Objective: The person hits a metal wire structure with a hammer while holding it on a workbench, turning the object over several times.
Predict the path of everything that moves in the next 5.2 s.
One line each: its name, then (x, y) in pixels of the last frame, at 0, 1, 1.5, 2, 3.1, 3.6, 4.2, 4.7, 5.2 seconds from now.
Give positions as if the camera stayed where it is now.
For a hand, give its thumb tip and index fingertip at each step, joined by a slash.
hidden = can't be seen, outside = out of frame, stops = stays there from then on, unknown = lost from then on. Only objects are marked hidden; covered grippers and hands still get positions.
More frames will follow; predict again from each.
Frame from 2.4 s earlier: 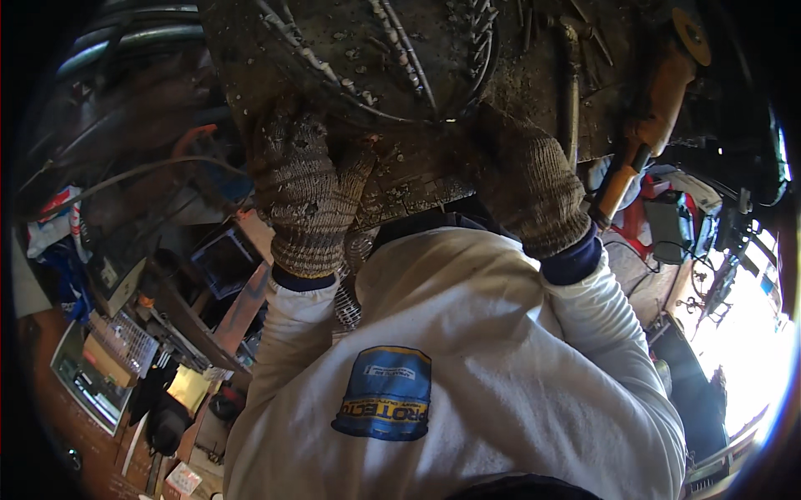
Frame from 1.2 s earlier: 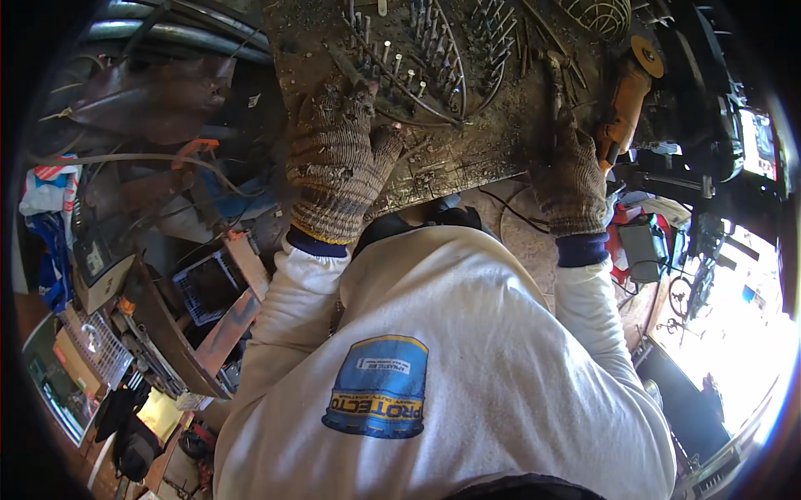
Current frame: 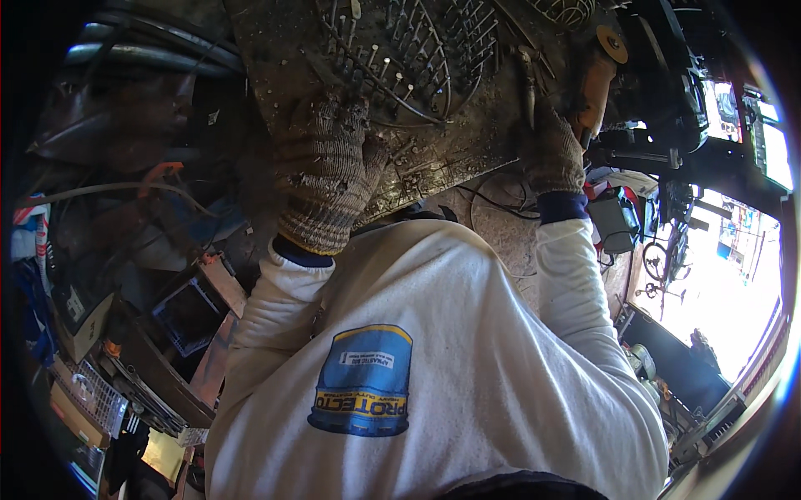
metal-handled hammer: (529, 100) (442, 160) (443, 181) (433, 183) (425, 148) (413, 155) (489, 115) (403, 133) (419, 185)
left hand: (371, 138)/(363, 93) (361, 119)/(326, 73) (364, 117)/(324, 71) (371, 118)/(330, 75) (368, 121)/(338, 80) (365, 124)/(349, 73) (377, 115)/(333, 71) (374, 117)/(339, 70) (370, 118)/(338, 72)
right hand: (521, 124)/(537, 109) (455, 187)/(457, 133) (445, 198)/(437, 151) (441, 203)/(441, 161) (436, 175)/(442, 129) (427, 179)/(425, 126) (499, 137)/(482, 116) (415, 167)/(415, 112) (432, 211)/(428, 152)

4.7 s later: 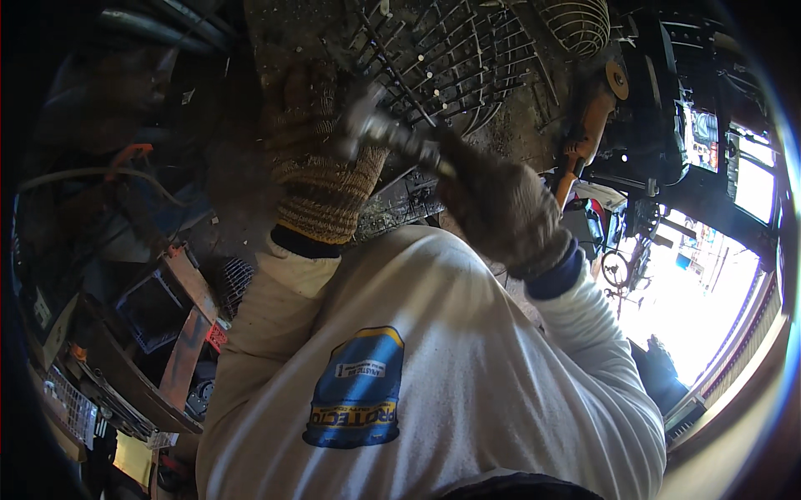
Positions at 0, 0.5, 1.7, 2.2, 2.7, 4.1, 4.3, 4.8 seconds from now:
metal-handled hammer: (428, 152) (432, 206) (423, 142) (433, 131) (420, 195) (439, 186) (439, 184) (527, 171)
left hand: (386, 125)/(360, 69) (382, 125)/(357, 70) (375, 127)/(346, 78) (382, 134)/(360, 85) (373, 134)/(360, 92) (391, 131)/(351, 77) (374, 123)/(355, 69) (335, 74)/(312, 37)
right hand: (438, 190)/(442, 132) (442, 232)/(443, 171) (436, 166)/(442, 119) (436, 173)/(434, 134) (430, 215)/(427, 161) (449, 212)/(459, 164) (451, 211)/(460, 164) (525, 188)/(508, 172)

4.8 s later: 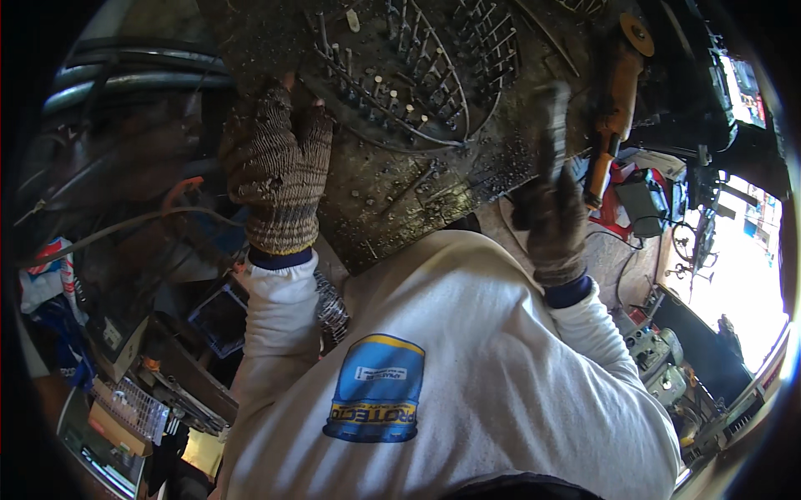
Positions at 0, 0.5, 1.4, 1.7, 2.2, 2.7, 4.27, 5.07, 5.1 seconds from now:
welded metal wire cage structure: (416, 75) (409, 72) (401, 75) (398, 68) (404, 50) (416, 51) (401, 56) stops
metal-handled hammer: (551, 160) (549, 123) (547, 124) (547, 124) (547, 124) (542, 126) (536, 154) stops
left hand: (323, 108)/(289, 80) (309, 81)/(297, 52) (297, 71)/(281, 59) (296, 80)/(273, 70) (286, 82)/(265, 69) (398, 170)/(378, 156) (375, 159)/(364, 131) (398, 154)/(377, 101) (397, 154)/(376, 101)
right hand: (548, 180)/(531, 164) (556, 145)/(569, 115) (476, 139)/(474, 127) (476, 133)/(471, 117) (466, 141)/(466, 122) (528, 145)/(550, 109) (538, 146)/(512, 142) (537, 141)/(514, 135) (537, 141)/(514, 136)

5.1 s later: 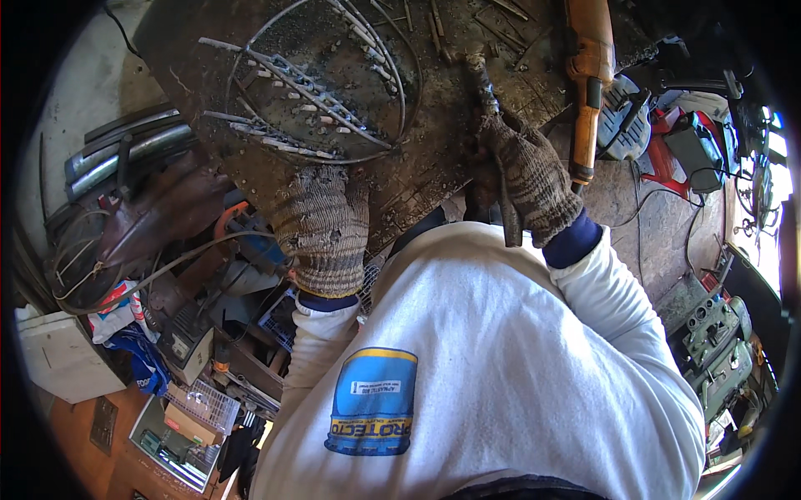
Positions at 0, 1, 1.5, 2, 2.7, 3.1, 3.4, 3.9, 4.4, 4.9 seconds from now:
metal-handled hammer: (494, 131) (507, 111) (454, 118) (464, 106) (481, 104) (492, 124) (491, 139) (461, 155) (509, 151) (467, 162)
left hand: (355, 170)/(315, 132) (345, 169)/(286, 180) (341, 171)/(291, 174) (342, 174)/(291, 174) (336, 169)/(280, 188) (345, 177)/(321, 169) (354, 172)/(325, 155) (327, 168)/(293, 172) (358, 164)/(321, 165) (350, 160)/(284, 179)
right hand: (482, 119)/(467, 117) (481, 114)/(463, 89) (466, 118)/(445, 111) (444, 111)/(428, 95) (471, 100)/(456, 89) (485, 116)/(472, 121) (480, 136)/(462, 124) (456, 164)/(437, 145) (492, 154)/(473, 135) (460, 159)/(448, 147)

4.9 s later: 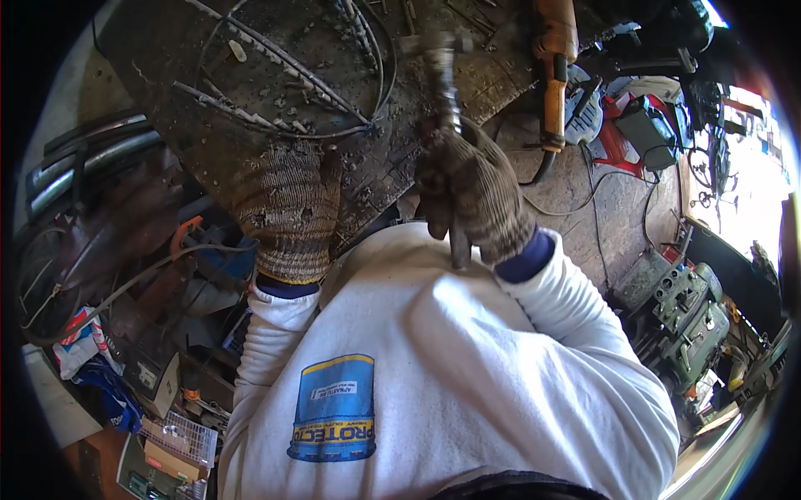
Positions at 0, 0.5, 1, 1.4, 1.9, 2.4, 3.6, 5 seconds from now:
metal-handled hammer: (449, 127) (481, 68) (482, 71) (482, 71) (482, 71) (482, 71) (484, 69) hidden
left hand: (319, 141)/(251, 161) (317, 153)/(270, 139) (219, 144)/(206, 132) (194, 110)/(191, 94) (199, 110)/(194, 97) (201, 113)/(192, 98) (336, 155)/(318, 141) (281, 127)/(190, 110)
right hand: (441, 125)/(424, 120) (469, 83)/(485, 55) (398, 111)/(402, 98) (368, 105)/(376, 94) (367, 102)/(384, 98) (367, 105)/(385, 100) (475, 105)/(480, 87) (395, 75)/(380, 21)

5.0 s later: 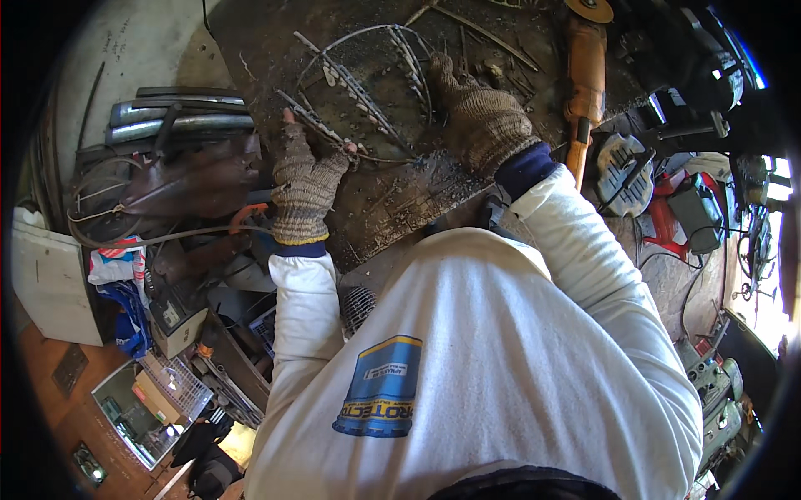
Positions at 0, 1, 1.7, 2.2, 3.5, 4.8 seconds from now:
welded metal wire cage structure: (363, 94) (368, 95) (368, 95) (366, 94) (373, 85) (342, 101)
left hand: (352, 147)/(284, 113) (366, 204)/(351, 182) (359, 219)/(345, 193) (371, 167)/(353, 159) (383, 148)/(358, 142) (382, 248)/(369, 229)
right hand: (447, 124)/(441, 78) (517, 137)/(545, 79) (593, 145)/(615, 106) (604, 165)/(619, 125) (598, 258)/(617, 238) (631, 158)/(643, 151)

